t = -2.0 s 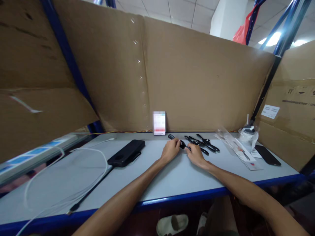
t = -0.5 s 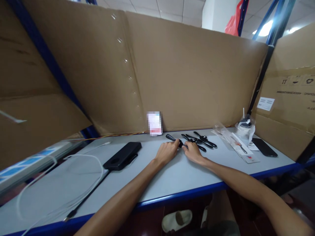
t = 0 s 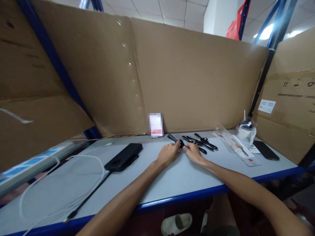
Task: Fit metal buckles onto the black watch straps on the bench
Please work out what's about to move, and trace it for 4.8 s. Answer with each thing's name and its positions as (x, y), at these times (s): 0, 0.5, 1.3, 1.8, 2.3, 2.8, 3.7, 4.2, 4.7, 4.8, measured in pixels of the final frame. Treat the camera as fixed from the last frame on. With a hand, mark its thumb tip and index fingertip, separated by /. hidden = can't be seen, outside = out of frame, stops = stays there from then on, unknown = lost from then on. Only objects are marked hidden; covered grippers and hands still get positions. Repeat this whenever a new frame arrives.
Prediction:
right hand: (184, 147)/(184, 151) (184, 148)/(184, 152) (184, 149)/(184, 152) (185, 148)/(185, 150) (185, 147)/(185, 151) (184, 148)/(184, 151) (186, 146)/(185, 149) (184, 148)/(186, 151) (209, 142)/(211, 142) (209, 145)/(211, 143)

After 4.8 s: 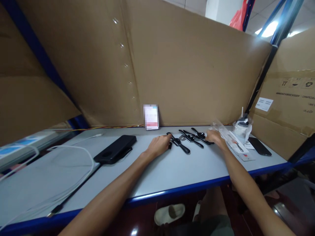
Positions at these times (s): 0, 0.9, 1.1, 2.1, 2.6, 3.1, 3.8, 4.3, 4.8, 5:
black watch with strap: (201, 135) (202, 135) (202, 135) (202, 134) (198, 118) (177, 136) (178, 136) (178, 136) (177, 137) (179, 136)
left hand: (169, 141)/(171, 140) (174, 145)/(173, 145) (176, 142)/(174, 140) (164, 142)/(169, 142) (172, 135)/(173, 136) (177, 136)/(174, 138) (176, 132)/(178, 141) (176, 136)/(177, 141) (174, 136)/(174, 137) (177, 139)/(177, 139)
right hand: (206, 140)/(208, 139) (205, 140)/(207, 141) (205, 141)/(207, 141) (206, 140)/(207, 141) (196, 125)/(197, 129) (179, 141)/(179, 146) (179, 141)/(178, 144) (180, 141)/(179, 145) stops

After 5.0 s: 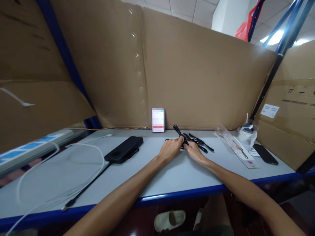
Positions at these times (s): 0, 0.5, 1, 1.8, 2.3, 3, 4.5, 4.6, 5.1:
black watch with strap: (184, 139) (183, 141) (182, 141) (183, 141) (182, 141) (182, 142) (205, 136) stops
left hand: (182, 142)/(181, 142) (180, 142)/(180, 142) (178, 143)/(179, 142) (182, 141)/(180, 140) (179, 135)/(180, 143) (176, 142)/(177, 144) (182, 148)/(178, 148) (182, 148)/(178, 148) (177, 144)/(177, 144)

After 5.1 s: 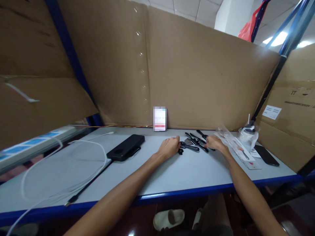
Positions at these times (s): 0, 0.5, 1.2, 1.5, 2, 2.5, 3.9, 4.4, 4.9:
black watch with strap: (202, 142) (198, 130) (183, 141) (183, 140) stops
left hand: (178, 143)/(178, 144) (182, 137)/(181, 139) (183, 138)/(181, 142) (183, 137)/(180, 142) (182, 139)/(180, 143) (183, 136)/(181, 146) unknown
right hand: (205, 146)/(207, 145) (200, 135)/(200, 139) (184, 146)/(183, 147) (185, 145)/(183, 146) (185, 146)/(183, 146) (184, 146)/(182, 145) (184, 145)/(184, 147) stops

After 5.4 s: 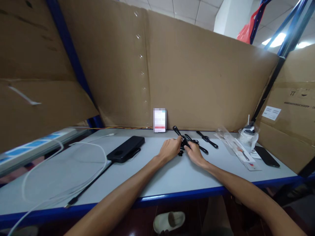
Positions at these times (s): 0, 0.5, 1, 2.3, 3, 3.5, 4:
black watch with strap: (184, 140) (183, 142) (183, 143) (184, 143) (185, 141) (188, 135) (200, 127)
right hand: (185, 146)/(185, 149) (184, 148)/(186, 151) (184, 148)/(185, 151) (185, 148)/(187, 151) (185, 146)/(187, 149) (189, 141)/(191, 144) (201, 132)/(201, 136)

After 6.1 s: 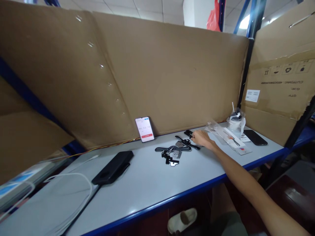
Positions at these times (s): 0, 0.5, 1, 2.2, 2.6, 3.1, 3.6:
black watch with strap: (187, 142) (187, 141) hidden (174, 142) (174, 142) (176, 143) (173, 140)
right hand: (193, 139)/(194, 140) (193, 148)/(194, 145) unknown

